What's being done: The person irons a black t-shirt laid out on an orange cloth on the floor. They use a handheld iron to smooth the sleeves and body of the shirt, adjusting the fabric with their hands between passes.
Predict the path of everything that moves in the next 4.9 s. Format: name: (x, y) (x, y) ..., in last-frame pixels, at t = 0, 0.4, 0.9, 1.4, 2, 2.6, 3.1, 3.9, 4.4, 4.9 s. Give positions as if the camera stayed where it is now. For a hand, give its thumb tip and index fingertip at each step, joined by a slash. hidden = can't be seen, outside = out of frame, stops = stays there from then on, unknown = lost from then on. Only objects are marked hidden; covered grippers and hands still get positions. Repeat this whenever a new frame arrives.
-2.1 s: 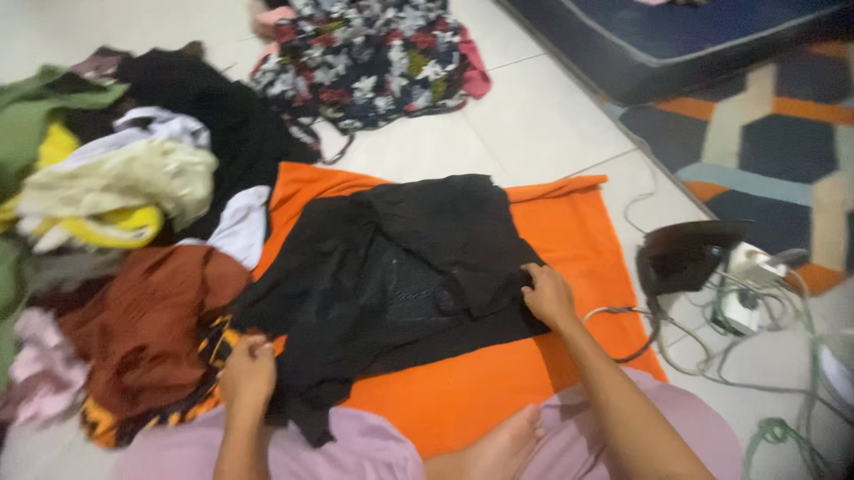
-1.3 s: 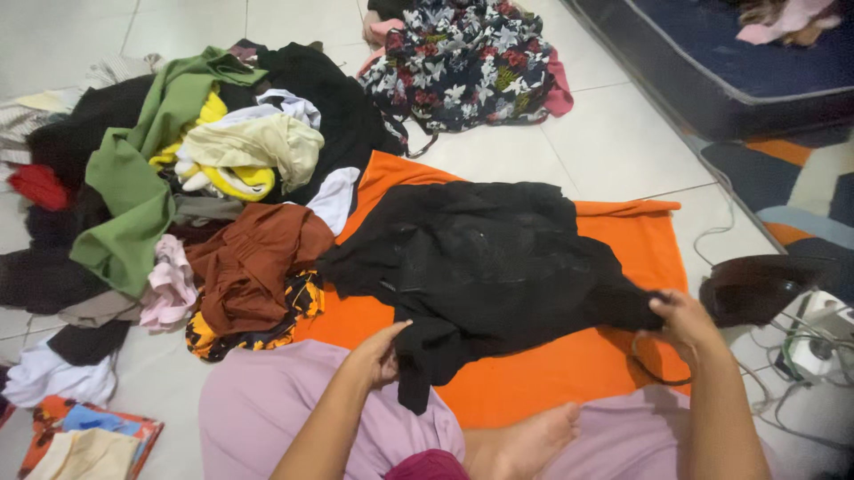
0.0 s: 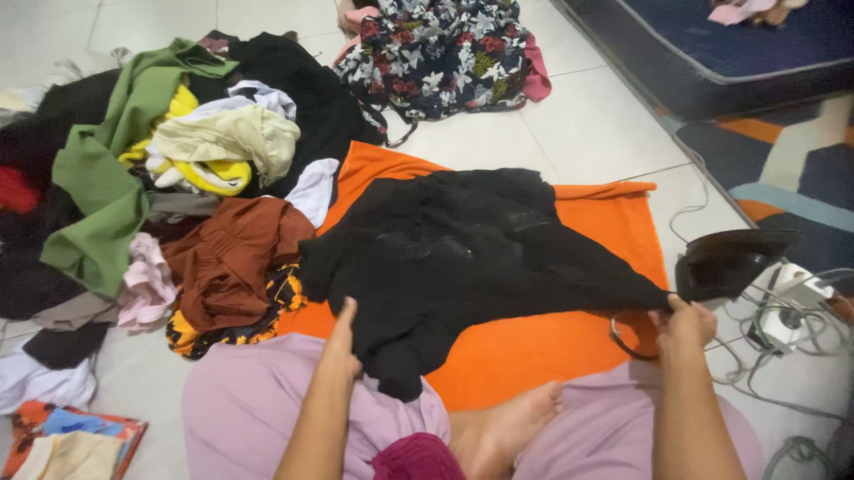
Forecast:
black t-shirt with dog print: (454, 260) (451, 247) (458, 215) (478, 239) (503, 145) (488, 195) (489, 237) (485, 238) (489, 225) (485, 237)
left hand: (354, 301)/(373, 311) (344, 286)/(344, 276) (264, 224)/(291, 213) (157, 206)/(204, 147) outside (316, 234)/(324, 238) (349, 335)/(345, 334) (334, 249)/(331, 252) (526, 331)/(533, 317) (506, 343)/(508, 337)
right hand: (676, 292)/(689, 297) (565, 293)/(554, 313) (670, 209)/(639, 207) outside/(851, 168) (670, 21)/(651, 30) (673, 259)/(666, 253) (611, 320)/(614, 323) (647, 336)/(646, 326) (670, 365)/(682, 365) (629, 333)/(640, 329)

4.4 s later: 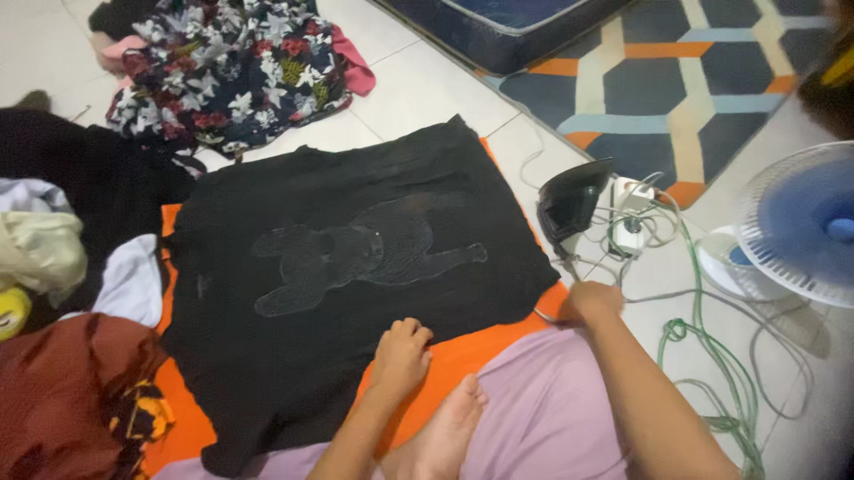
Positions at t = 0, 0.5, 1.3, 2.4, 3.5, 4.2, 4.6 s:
black corded clothes iron: (571, 200) (571, 200) (571, 200) (457, 301) (508, 284) (492, 234) (492, 234)
left hand: (430, 352)/(431, 335) (419, 370)/(418, 362) (277, 380)/(272, 381) (421, 321)/(391, 294) (430, 324)/(412, 287) (472, 315)/(451, 280) (471, 313)/(451, 277)
right hand: (565, 312)/(575, 306) (523, 301)/(531, 292) (549, 254)/(565, 258) (451, 291)/(469, 282) (503, 256)/(521, 256) (538, 201)/(534, 198) (594, 272)/(585, 263)

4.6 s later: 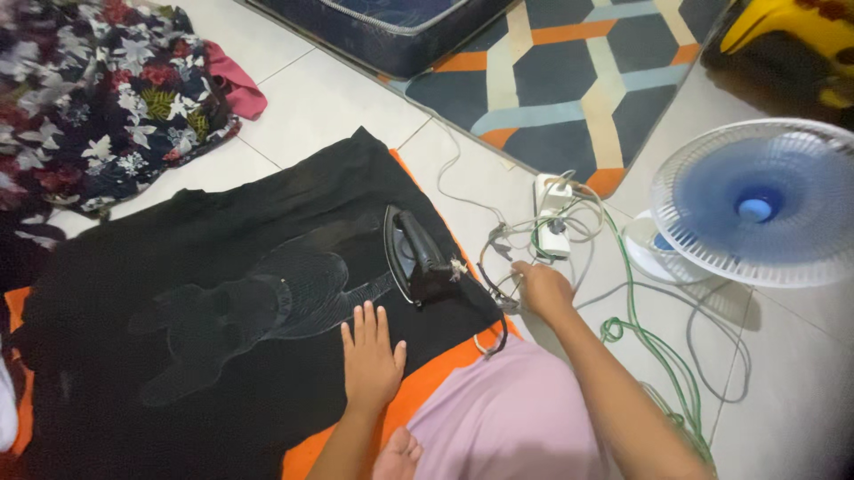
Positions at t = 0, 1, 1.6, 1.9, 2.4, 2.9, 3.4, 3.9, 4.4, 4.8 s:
black t-shirt with dog print: (260, 309) (260, 309) (260, 309) (260, 309) (260, 309) (260, 309) (260, 309) (260, 309) (260, 309) (266, 328)
black corded clothes iron: (416, 255) (415, 278) (442, 253) (472, 273) (379, 327) (418, 326) (318, 367) (313, 403) (386, 352) (256, 430)
left hand: (403, 343)/(378, 309) (420, 366)/(417, 365) (420, 372)/(421, 358) (423, 371)/(423, 367) (351, 365)/(311, 338) (354, 381)/(308, 348) (246, 421)/(204, 400) (241, 424)/(201, 406) (280, 472)/(251, 446) outside
right hand: (524, 278)/(516, 269) (402, 250)/(416, 237) (434, 223)/(455, 218) (463, 240)/(485, 237) (369, 325)/(391, 303) (413, 325)/(429, 300) (297, 363)/(323, 331) (306, 412)/(321, 373) (368, 346)/(392, 317) (238, 430)/(263, 392)

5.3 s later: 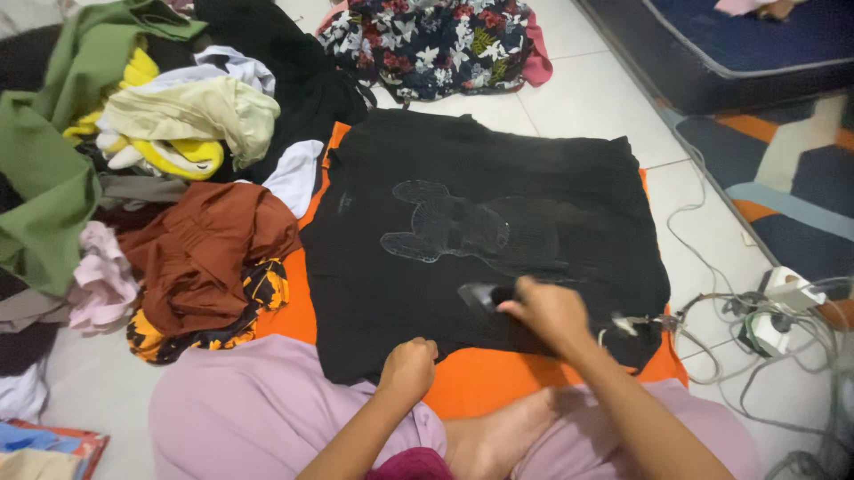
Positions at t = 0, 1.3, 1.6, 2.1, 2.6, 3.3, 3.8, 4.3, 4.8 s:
black t-shirt with dog print: (483, 237) (474, 234) (474, 233) (468, 228) (457, 231) (453, 224) (457, 223) (461, 220) (474, 226)
black corded clothes iron: (511, 311) (389, 282) (362, 289) (351, 268) (335, 303) (354, 284) (342, 279) (385, 244) (380, 196)
left hand: (428, 355)/(432, 355) (328, 307)/(318, 301) (329, 320)/(317, 312) (330, 326)/(323, 327) (282, 259)/(284, 256) (314, 244)/(309, 229) (305, 234)/(307, 230) (323, 232)/(322, 218) (355, 247)/(345, 217)
right hand: (502, 308)/(530, 297) (371, 280)/(399, 263) (351, 288)/(377, 268) (334, 258)/(360, 245) (324, 299)/(350, 279) (343, 276)/(372, 262) (329, 267)/(359, 258) (385, 226)/(399, 200) (374, 161)/(379, 154)

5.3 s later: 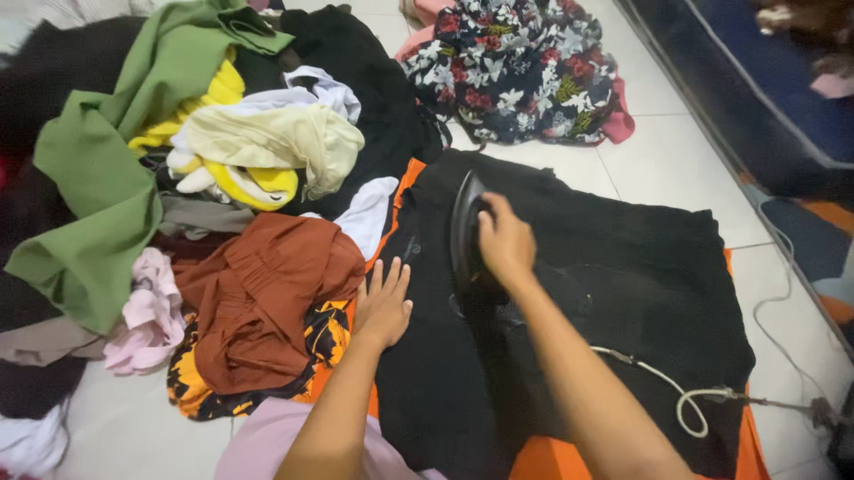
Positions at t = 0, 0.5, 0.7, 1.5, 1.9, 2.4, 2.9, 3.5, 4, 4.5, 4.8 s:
black t-shirt with dog print: (567, 300) (567, 300) (567, 300) (566, 316) (567, 322) (548, 317) (548, 317) (543, 309) (533, 309) (569, 297) (584, 295)
black corded clothes iron: (474, 243) (463, 394) (535, 394) (544, 398) (456, 372) (598, 409) (505, 231) (466, 191) (456, 180) (544, 206) (568, 244)
left hand: (409, 303)/(405, 263) (407, 306)/(402, 266) (413, 333)/(413, 291) outside/(472, 460) outside (473, 466)/(451, 457) (419, 195)/(405, 192) (398, 195)/(403, 191) (397, 193)/(402, 190) (399, 192)/(408, 185) (447, 191)/(450, 177)
right hand: (483, 213)/(485, 193) (456, 383)/(480, 368) (534, 385)/(562, 377) (534, 384)/(561, 374) (429, 357)/(459, 348) (583, 395)/(613, 392) (493, 225)/(514, 211) (451, 187)/(473, 173) (437, 164)/(461, 156) (530, 197)/(558, 190) (558, 234)/(586, 225)

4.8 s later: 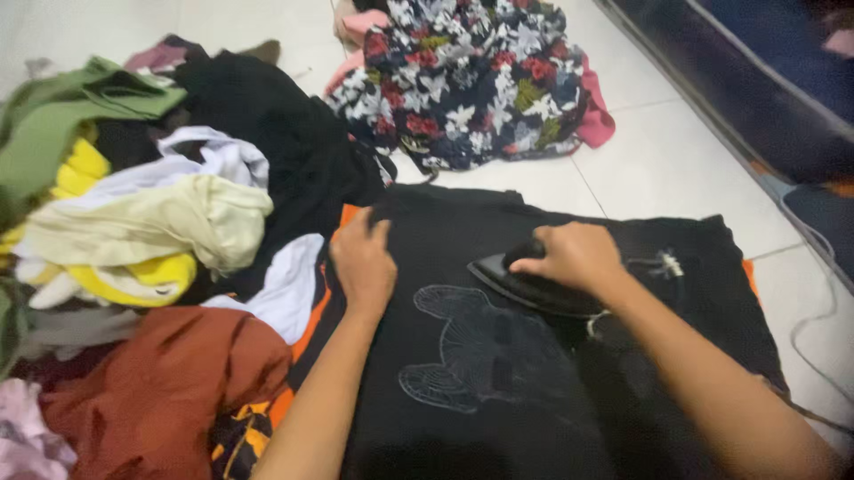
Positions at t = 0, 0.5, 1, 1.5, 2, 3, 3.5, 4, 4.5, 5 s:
black corded clothes iron: (530, 280) (516, 279) (567, 272) (639, 289) (743, 287) (666, 330) (722, 380) (768, 390) (723, 316) (735, 383)
left hand: (380, 243)/(382, 226) (418, 258)/(410, 225) (413, 259)/(405, 227) (412, 260)/(406, 227) (402, 258)/(398, 224) (396, 257)/(392, 225) (617, 363)/(624, 324) (669, 407)/(654, 344) (671, 407)/(660, 346) (665, 398)/(651, 338)
right hand: (514, 272)/(549, 253) (492, 272)/(526, 257) (551, 261)/(586, 247) (623, 280)/(654, 255) (726, 259)/(769, 261) (671, 294)/(707, 300) (724, 350)/(763, 359) (774, 348)/(810, 364) (726, 278)/(759, 284) (738, 351)/(777, 367)

